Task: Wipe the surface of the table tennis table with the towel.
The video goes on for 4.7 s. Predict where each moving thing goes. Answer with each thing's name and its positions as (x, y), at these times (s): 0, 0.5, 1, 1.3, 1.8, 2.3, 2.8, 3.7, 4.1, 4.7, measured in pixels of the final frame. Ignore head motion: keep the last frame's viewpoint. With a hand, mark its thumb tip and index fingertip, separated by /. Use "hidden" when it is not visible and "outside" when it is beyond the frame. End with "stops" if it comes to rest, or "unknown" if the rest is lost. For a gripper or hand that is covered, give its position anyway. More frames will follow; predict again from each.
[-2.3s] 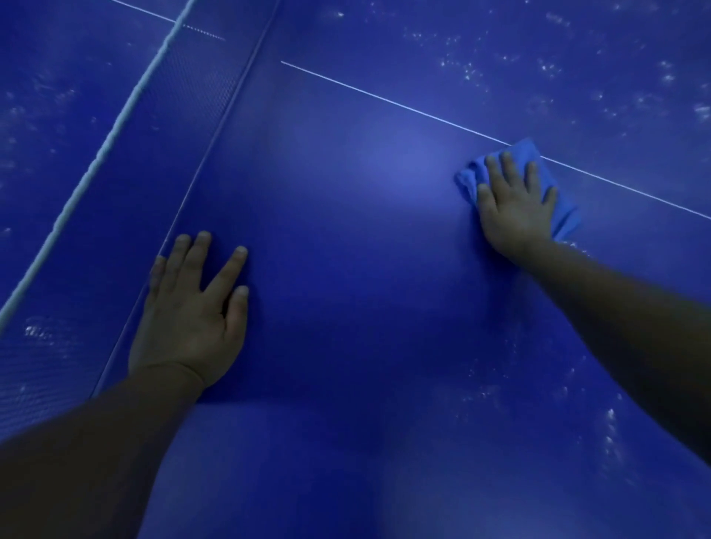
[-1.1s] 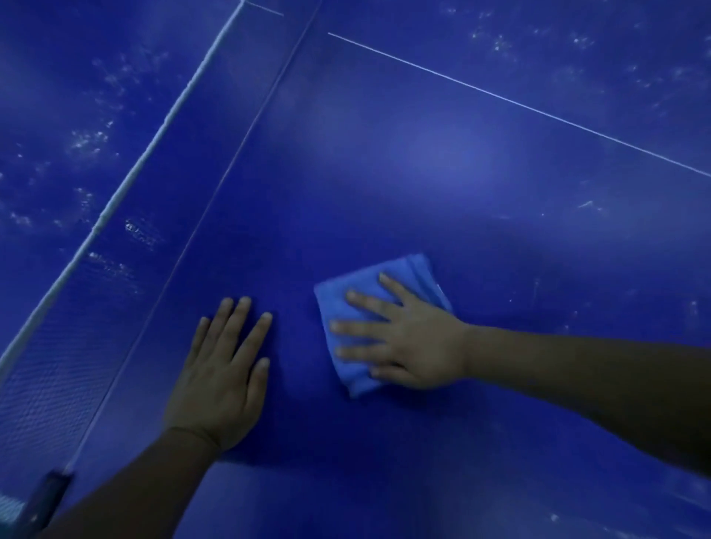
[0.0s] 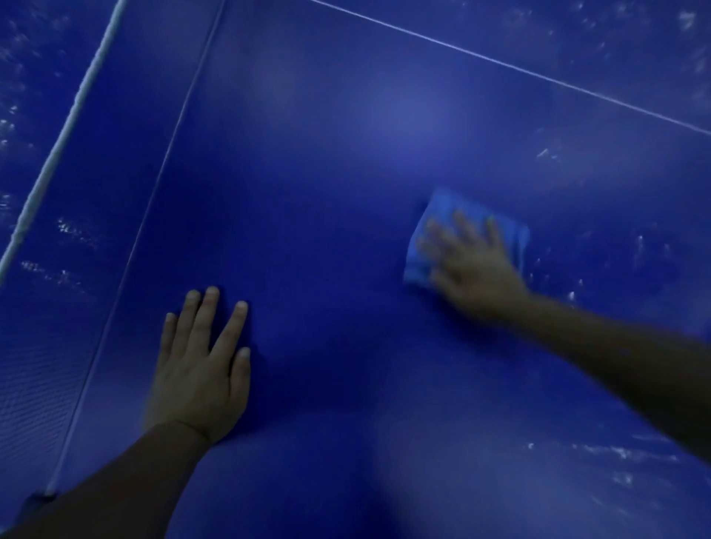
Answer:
blue towel: (467, 244) (464, 398) (460, 475) (459, 483) (493, 528) (497, 535) (542, 529) (543, 320) (543, 271) (540, 176)
left hand: (242, 345)/(233, 300) (250, 353)/(250, 305) (275, 465)/(284, 398) (325, 515)/(336, 451) (322, 512)/(335, 451) (322, 513)/(334, 450) (322, 512)/(335, 450) (432, 297)/(423, 256) (444, 245)/(431, 207) (438, 244)/(426, 213)
right hand: (431, 266)/(418, 232) (423, 419)/(408, 378) (415, 474)/(419, 423) (416, 471)/(430, 428) (449, 514)/(464, 469) (452, 537)/(459, 486) (496, 516)/(523, 467) (507, 338)/(491, 302) (508, 287)/(495, 253) (509, 188)/(496, 159)

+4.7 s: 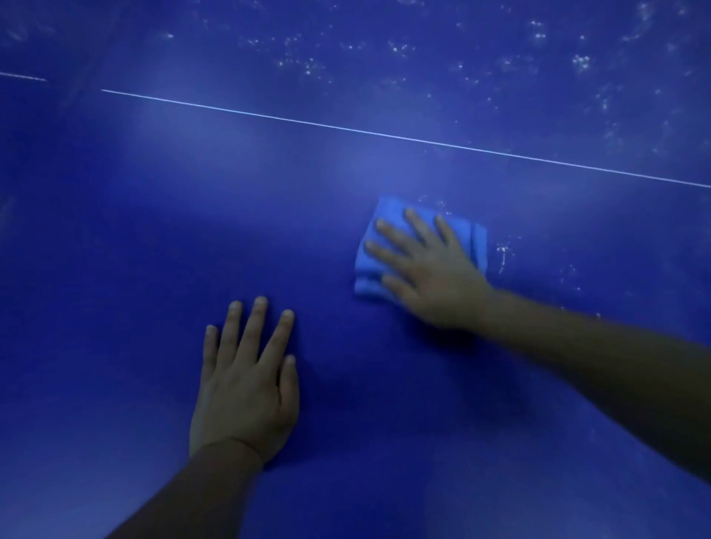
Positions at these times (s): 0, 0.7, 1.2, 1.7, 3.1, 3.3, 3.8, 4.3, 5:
blue towel: (420, 252) (346, 184) (414, 186) (463, 207) (592, 258) (500, 380) (498, 411) (522, 508) (597, 436)
left hand: (287, 355)/(284, 313) (288, 358)/(283, 314) (291, 357)/(283, 314) (289, 355)/(281, 314) (290, 354)/(282, 311) (290, 355)/(280, 311) (291, 356)/(282, 311) (293, 381)/(274, 324) outside/(290, 526)
right hand: (385, 270)/(370, 238) (308, 197)/(306, 170) (378, 197)/(379, 170) (429, 210)/(432, 182) (551, 236)/(563, 210) (473, 412)/(445, 373) (464, 440)/(438, 396) (483, 538)/(454, 483) (543, 437)/(539, 381)

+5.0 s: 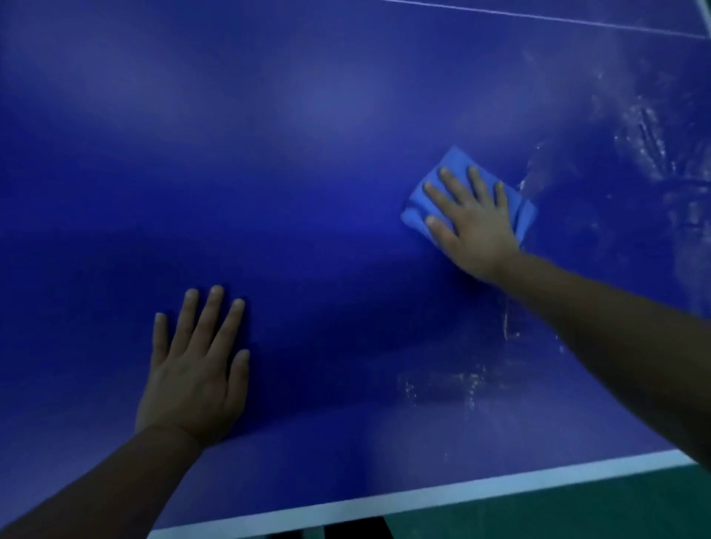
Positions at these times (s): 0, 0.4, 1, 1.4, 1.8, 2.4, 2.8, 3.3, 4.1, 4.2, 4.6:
blue towel: (469, 206) (436, 369) (469, 375) (486, 460) (441, 367) (560, 379) (473, 315) (390, 271) (485, 447) (517, 439) (483, 400)
left hand: (243, 350)/(233, 303) (243, 352)/(234, 300) (243, 351)/(235, 298) (242, 354)/(233, 298) (243, 351)/(234, 297) (241, 352)/(234, 298) (245, 352)/(235, 299) (237, 349)/(233, 296) (240, 356)/(231, 301) (238, 351)/(229, 301) (307, 456)/(301, 394)
right hand: (429, 214)/(428, 180) (416, 407)/(387, 372) (449, 407)/(421, 365) (462, 501)/(432, 458) (394, 370)/(400, 330) (538, 336)/(567, 325) (429, 313)/(432, 273) (352, 287)/(342, 249) (444, 448)/(448, 399) (480, 411)/(496, 373) (448, 386)/(458, 349)

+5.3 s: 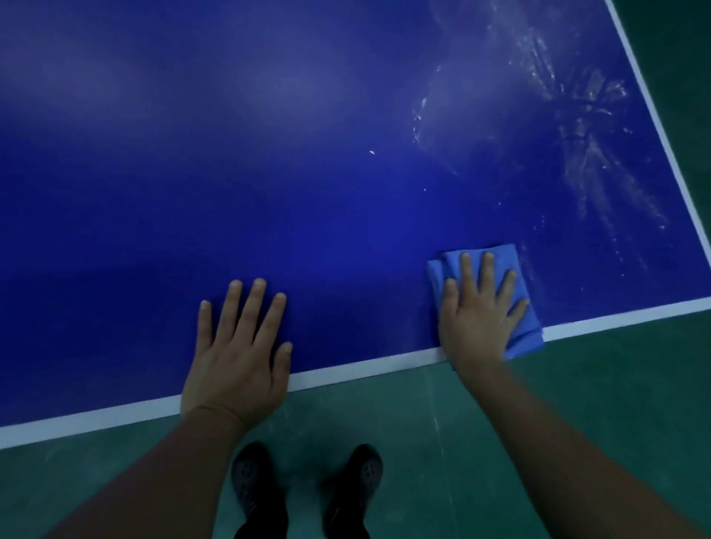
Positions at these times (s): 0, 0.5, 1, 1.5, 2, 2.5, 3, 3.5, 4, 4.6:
blue towel: (485, 303) (326, 153) (459, 294) (551, 308) (533, 308) (452, 246) (392, 347) (423, 289) (388, 278) (394, 325)
left hand: (284, 345)/(272, 298) (284, 339)/(273, 300) (284, 346)/(272, 299) (287, 345)/(270, 298) (288, 344)/(271, 297) (283, 342)/(267, 297) (275, 355)/(256, 309) (247, 411)/(230, 363) (151, 422)/(134, 376) (168, 402)/(136, 356)
right hand: (451, 282)/(466, 258) (291, 142)/(299, 119) (427, 271)/(445, 248) (532, 291)/(541, 271) (516, 289)/(527, 268) (429, 238)/(425, 217) (369, 385)/(360, 360) (474, 239)/(471, 222) (350, 278)/(356, 243) (358, 344)/(351, 308)

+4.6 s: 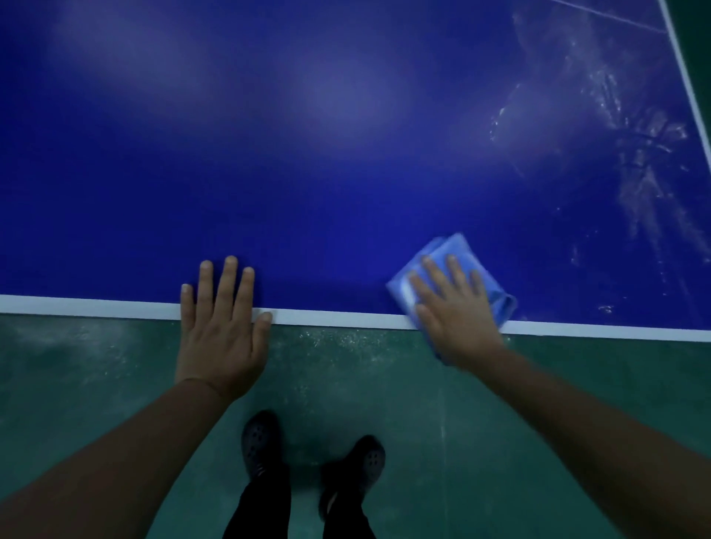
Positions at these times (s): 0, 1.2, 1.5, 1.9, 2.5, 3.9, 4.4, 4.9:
blue towel: (451, 293) (535, 283) (570, 276) (541, 284) (609, 293) (569, 182) (564, 187) (530, 175)
left hand: (264, 310)/(241, 269) (342, 314)/(337, 287) (494, 292)/(475, 260) (492, 295)/(467, 257) (491, 293)/(464, 258) (486, 294)/(458, 260) (487, 291)/(462, 257) (440, 167)/(422, 144)
right hand: (421, 299)/(415, 272) (511, 256)/(526, 238) (550, 263)/(550, 237) (527, 287)/(519, 263) (589, 290)/(578, 265) (542, 168)/(547, 147) (543, 172)/(550, 152) (508, 164)/(516, 141)

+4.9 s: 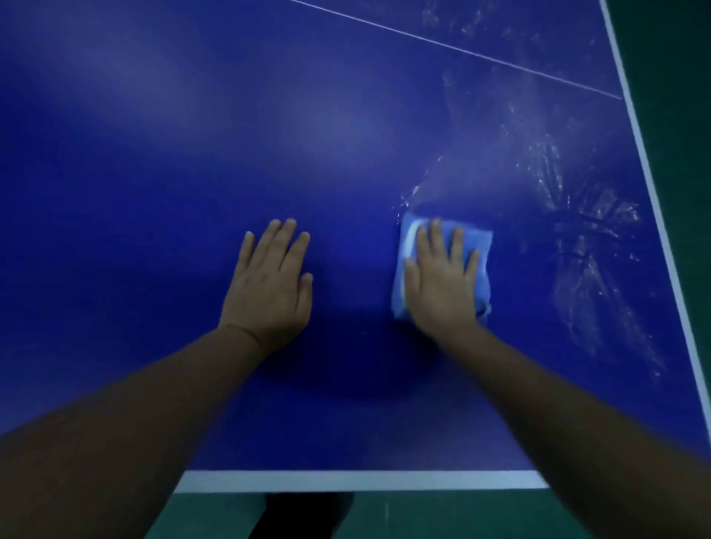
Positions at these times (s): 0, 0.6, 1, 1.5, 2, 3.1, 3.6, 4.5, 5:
blue towel: (442, 269) (403, 255) (394, 269) (410, 297) (375, 246) (477, 114) (385, 74) (535, 99) (541, 100)
left hand: (308, 274)/(299, 236) (308, 266)/(298, 233) (307, 263)/(298, 230) (307, 264)/(298, 230) (303, 260)/(289, 221) (373, 144)/(353, 119) (367, 148)/(352, 129) (377, 157)/(370, 145) (377, 155)/(370, 142)
right hand: (412, 259)/(426, 229) (369, 259)/(371, 223) (370, 294)/(353, 264) (380, 296)/(377, 264) (346, 256)/(333, 228) (450, 106)/(449, 85) (359, 64)/(355, 42) (519, 75)/(532, 69) (518, 90)/(522, 71)

